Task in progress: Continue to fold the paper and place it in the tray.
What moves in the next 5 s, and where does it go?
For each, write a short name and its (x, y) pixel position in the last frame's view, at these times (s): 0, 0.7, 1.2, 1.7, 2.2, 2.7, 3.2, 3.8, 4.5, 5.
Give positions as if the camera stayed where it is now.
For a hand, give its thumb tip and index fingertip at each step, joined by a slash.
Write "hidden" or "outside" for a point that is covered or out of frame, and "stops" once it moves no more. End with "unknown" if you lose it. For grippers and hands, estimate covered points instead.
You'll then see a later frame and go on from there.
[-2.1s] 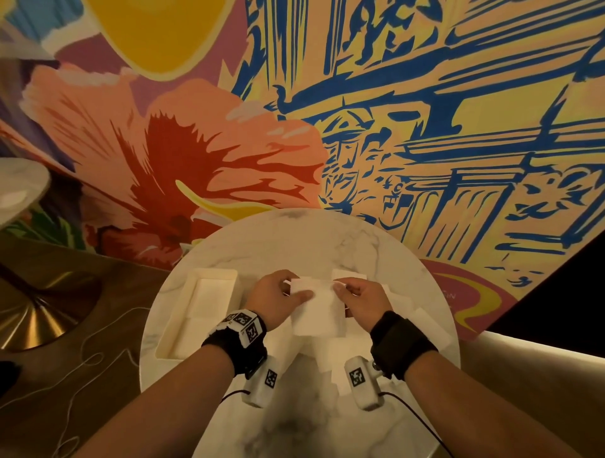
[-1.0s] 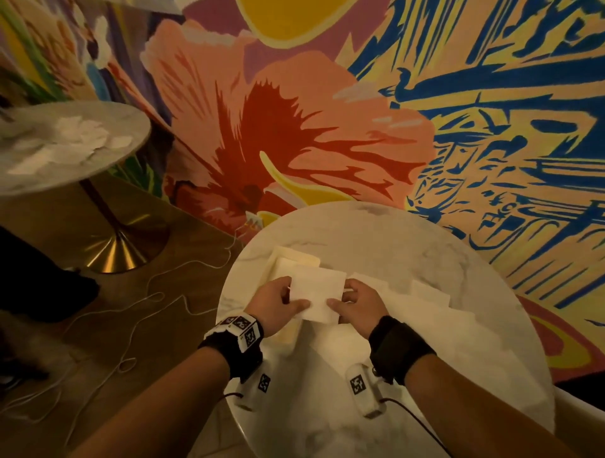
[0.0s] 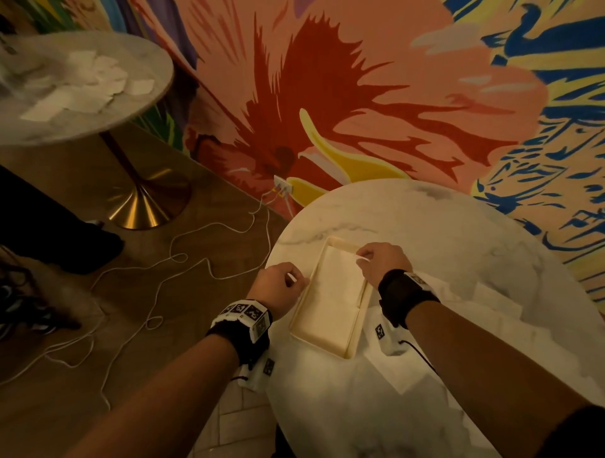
white paper sheet: hidden hidden hidden hidden (450, 348) (450, 348) (453, 350) (453, 348) (469, 338) (446, 325)
left hand: (308, 278)/(303, 282) (316, 285)/(311, 274) (323, 263)/(314, 251) (441, 322)/(442, 318) (428, 345)/(416, 311) (419, 346)/(408, 318) (429, 336)/(418, 316) (446, 321)/(436, 302) (471, 323)/(463, 321) (433, 324)/(424, 316)
right hand: (359, 260)/(358, 254) (329, 288)/(324, 262) (336, 272)/(329, 251) (502, 331)/(495, 323) (494, 400)/(482, 369) (499, 401)/(485, 370) (487, 384)/(480, 363) (475, 331)/(476, 327) (487, 327)/(489, 334) (462, 324)/(478, 297)

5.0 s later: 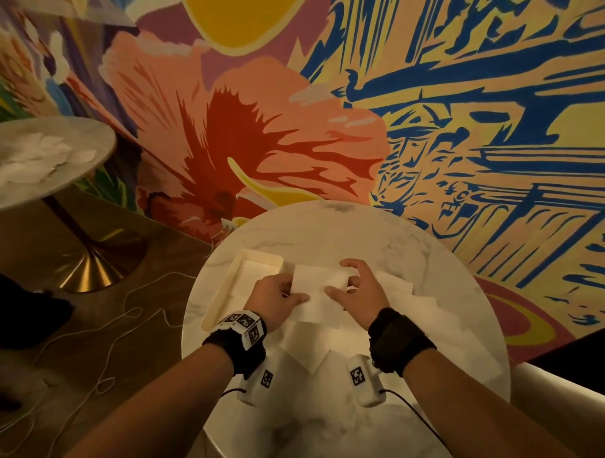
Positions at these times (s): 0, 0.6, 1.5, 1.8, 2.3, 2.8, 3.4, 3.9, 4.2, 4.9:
white paper sheet: (319, 294) (264, 289) (241, 311) stops
white paper sheet: hidden hidden hidden hidden hidden (355, 335) (355, 335) (355, 335) (357, 332) (346, 310)
left hand: (307, 294)/(302, 291) (253, 293)/(247, 290) (202, 313)/(209, 303) (208, 307)/(211, 286) (311, 303)/(316, 297) (346, 330)/(344, 324) (350, 321)/(345, 324) (356, 329)/(346, 321) (346, 323)/(344, 315) (335, 291)/(335, 281)
right hand: (324, 288)/(337, 267) (281, 269)/(280, 269) (253, 302)/(258, 294) (251, 294)/(253, 283) (350, 308)/(348, 308) (371, 342)/(369, 325) (378, 338)/(373, 324) (377, 343)/(373, 329) (380, 341)/(379, 330) (364, 296)/(362, 287)

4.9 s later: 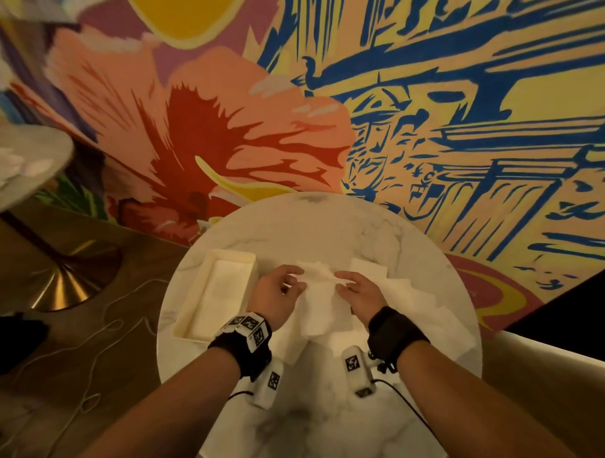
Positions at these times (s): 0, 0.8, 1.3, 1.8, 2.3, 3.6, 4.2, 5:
white paper sheet: (320, 300) (313, 292) (313, 292) (295, 267) (261, 283) (226, 277) stops
left hand: (304, 282)/(304, 273) (301, 282)/(296, 276) (296, 266)/(297, 266) (285, 273)/(276, 254) (250, 285)/(245, 278) (189, 298)/(195, 279) (235, 287)/(237, 271) (307, 303)/(301, 280)
right hand: (335, 285)/(333, 275) (325, 275)/(323, 276) (329, 267)/(325, 268) (303, 281)/(304, 276) (276, 263)/(274, 258) (236, 262)/(238, 253) (304, 276)/(304, 272) (327, 332)/(321, 306)

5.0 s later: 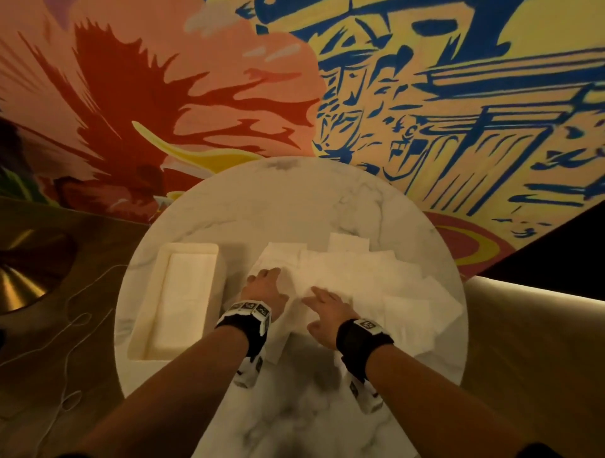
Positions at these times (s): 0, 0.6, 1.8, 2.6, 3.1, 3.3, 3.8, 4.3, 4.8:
white paper sheet: (291, 297) (300, 291) (296, 291) (288, 295) (253, 272) (229, 273) (184, 288) (178, 324) (178, 324)
left hand: (286, 292)/(278, 266) (290, 276)/(290, 274) (274, 273)/(273, 257) (265, 269)/(266, 267) (241, 278)/(230, 262) (217, 279)/(208, 268) (156, 308)/(149, 303) (133, 327)/(133, 317) (132, 326)/(131, 311)
right hand: (310, 323)/(302, 294) (318, 316)/(310, 301) (306, 279)/(305, 263) (306, 265)/(302, 269) (261, 292)/(266, 271) (252, 286)/(256, 270) (206, 268)/(204, 270) (193, 304)/(194, 308) (192, 299)/(194, 289)

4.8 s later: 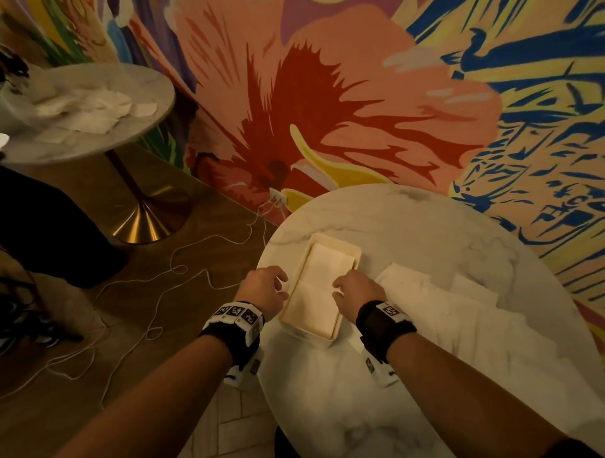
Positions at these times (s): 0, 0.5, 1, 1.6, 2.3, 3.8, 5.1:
white paper sheet: hidden hidden (542, 376) (561, 378) (537, 353) (384, 275) (326, 266)
left hand: (286, 291)/(287, 278) (394, 298)/(399, 293) (509, 373)/(505, 355) (535, 378)/(513, 334) (509, 322)/(511, 328) (373, 271)/(368, 261) (292, 277)/(293, 270)
right hand: (334, 288)/(333, 280) (443, 316)/(437, 302) (561, 386)/(568, 377) (571, 375)/(564, 370) (552, 340)/(554, 341) (423, 281)/(422, 273) (344, 250)/(344, 247)

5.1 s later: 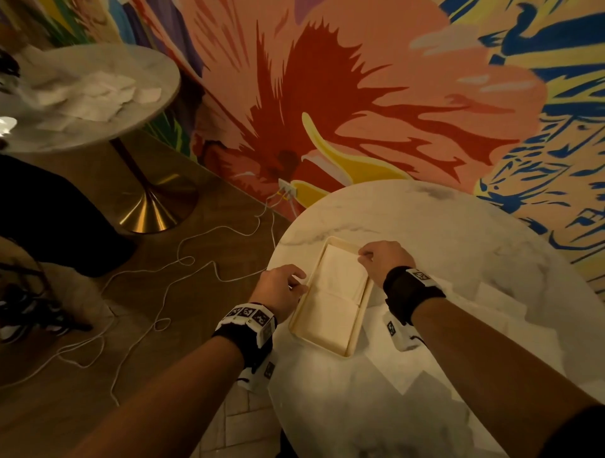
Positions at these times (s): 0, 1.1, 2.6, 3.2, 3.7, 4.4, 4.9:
white paper sheet: (593, 410) (593, 410) (567, 416) (552, 390) (514, 352) (510, 322) (485, 307)
left hand: (305, 285)/(305, 278) (304, 282)/(306, 265) (585, 406)/(587, 370) (591, 386)/(575, 382) (504, 315)/(509, 321) (522, 332)/(514, 321) (486, 329)/(475, 320)
right hand: (361, 257)/(361, 253) (346, 274)/(327, 258) outside (595, 394)/(591, 384) (568, 346)/(571, 351) (524, 353)/(549, 319) (525, 341)/(520, 338)

